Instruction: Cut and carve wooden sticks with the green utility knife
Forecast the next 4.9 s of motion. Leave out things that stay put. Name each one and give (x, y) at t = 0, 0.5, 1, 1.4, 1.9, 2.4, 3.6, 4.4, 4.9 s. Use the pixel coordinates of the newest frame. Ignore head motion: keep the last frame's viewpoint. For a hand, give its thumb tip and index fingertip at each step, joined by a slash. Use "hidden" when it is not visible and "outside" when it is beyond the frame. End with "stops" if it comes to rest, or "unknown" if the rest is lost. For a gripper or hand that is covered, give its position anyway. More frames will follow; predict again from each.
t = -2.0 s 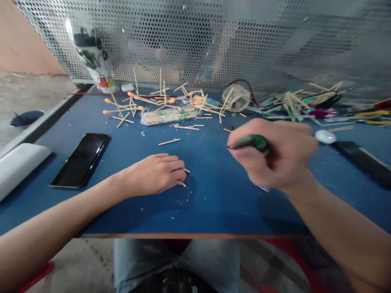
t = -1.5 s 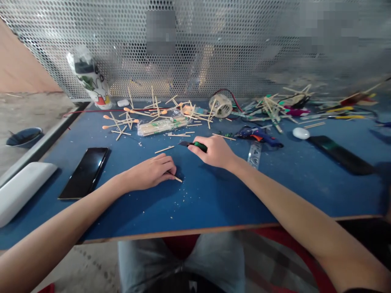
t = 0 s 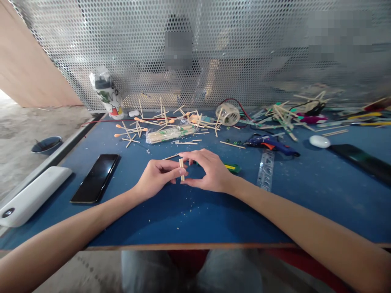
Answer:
green utility knife: (229, 168) (229, 168) (229, 168) (229, 168) (229, 168) (203, 164) (213, 164) (201, 182) (200, 184)
short wooden stick: (171, 156) (171, 156) (171, 156) (176, 156) (180, 168) (177, 161) (178, 186) stops
short wooden stick: (181, 169) (179, 168) (198, 147) (191, 153) (202, 151) stops
short wooden stick: (183, 169) (181, 168) (201, 147) (194, 153) (205, 151) stops
left hand: (185, 171)/(185, 169) (185, 169)/(185, 171) (159, 150)/(160, 152) (176, 159)/(172, 155) (177, 164)/(177, 167) (173, 158)/(174, 159) (183, 190)/(183, 192) stops
right hand: (182, 181)/(179, 156) (182, 177)/(179, 160) (196, 158)/(197, 139) (192, 164)/(191, 146) (202, 153)/(203, 142) (203, 168)/(210, 166) (216, 168)/(211, 167) (204, 185)/(205, 180) (205, 185)/(211, 183)

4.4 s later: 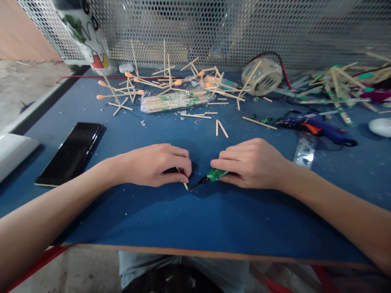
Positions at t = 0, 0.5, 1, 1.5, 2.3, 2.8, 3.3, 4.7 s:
green utility knife: (215, 174) (213, 177) (218, 189) (218, 189) (224, 173) (223, 174) (224, 176) (230, 175)
right hand: (216, 176)/(217, 167) (218, 175)/(225, 173) (224, 188)/(235, 190) (222, 193)/(234, 191) (224, 176)/(233, 173) (224, 177)/(233, 175) (224, 178)/(234, 176) (224, 175)/(227, 170)

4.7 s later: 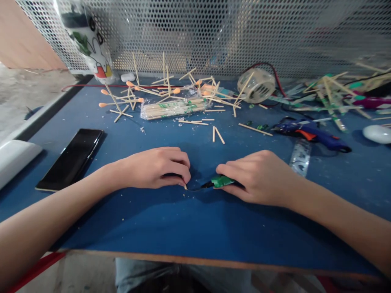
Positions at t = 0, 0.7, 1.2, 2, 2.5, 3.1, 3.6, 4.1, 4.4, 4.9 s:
green utility knife: (221, 181) (218, 182) (216, 183) (203, 170) (209, 168) (201, 168) (201, 169) (201, 171) (204, 174) (202, 169)
short wooden stick: (185, 184) (184, 184) (184, 183) (174, 174) stops
left hand: (185, 182)/(186, 186) (186, 182)/(186, 186) (187, 182)/(186, 186) (176, 175)/(177, 181) (174, 179)/(174, 181) (171, 172)/(174, 177) stops
right hand: (220, 181)/(224, 176) (217, 182)/(225, 178) (216, 185)/(227, 182) (199, 176)/(212, 169) (202, 173)/(217, 170) (191, 174)/(216, 170) (192, 174)/(215, 170) (191, 175)/(215, 172) (194, 179)/(216, 175) (193, 175)/(216, 171)

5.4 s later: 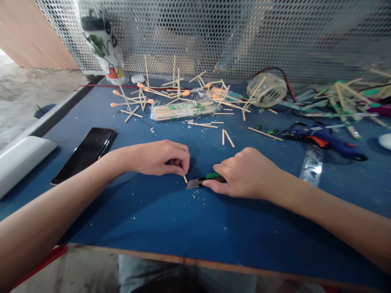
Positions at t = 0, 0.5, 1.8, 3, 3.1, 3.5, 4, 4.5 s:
green utility knife: (213, 177) (217, 171) (211, 172) (218, 172) (217, 176) (218, 172) stops
left hand: (184, 172)/(183, 176) (189, 172)/(189, 178) (190, 175)/(189, 181) (189, 176)/(189, 183) (190, 175)/(190, 182) (190, 173)/(191, 179) (192, 171)/(192, 178) (193, 172)/(194, 180)
right hand: (205, 181)/(227, 178) (212, 186)/(228, 167) (214, 174)/(214, 167) (220, 173)/(217, 165) (218, 177)/(215, 168) (219, 174)/(215, 166) (220, 174)/(216, 164) (219, 177)/(217, 167)

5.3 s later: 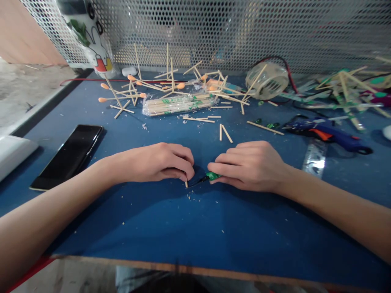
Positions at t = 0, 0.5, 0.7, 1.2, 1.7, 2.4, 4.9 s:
short wooden stick: (186, 181) (186, 181) (185, 182) (184, 182) (183, 182) (183, 182) (180, 156)
left hand: (187, 177)/(189, 186) (188, 177)/(190, 187) (187, 177)/(189, 186) (186, 179)/(187, 186) (185, 179)/(186, 183) (185, 179)/(185, 182) (174, 157)/(184, 156)
right hand: (213, 179)/(212, 168) (214, 178)/(213, 168) (216, 178)/(217, 166) (216, 178)/(215, 167) (208, 183)/(219, 176) (207, 181)/(220, 177) unknown

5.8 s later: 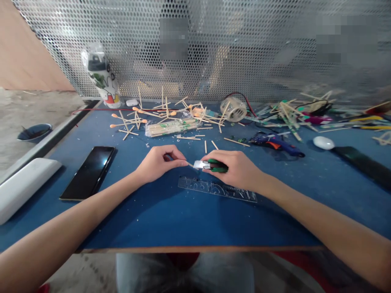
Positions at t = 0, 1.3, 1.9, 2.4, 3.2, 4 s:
green utility knife: (215, 166) (217, 178) (211, 175) stops
short wooden stick: (189, 164) (193, 174) stops
left hand: (188, 164)/(183, 163) (190, 188)/(187, 173) stops
right hand: (207, 171)/(203, 164) (217, 175)/(205, 173) (208, 177)/(205, 175) (206, 177)/(206, 177) stops

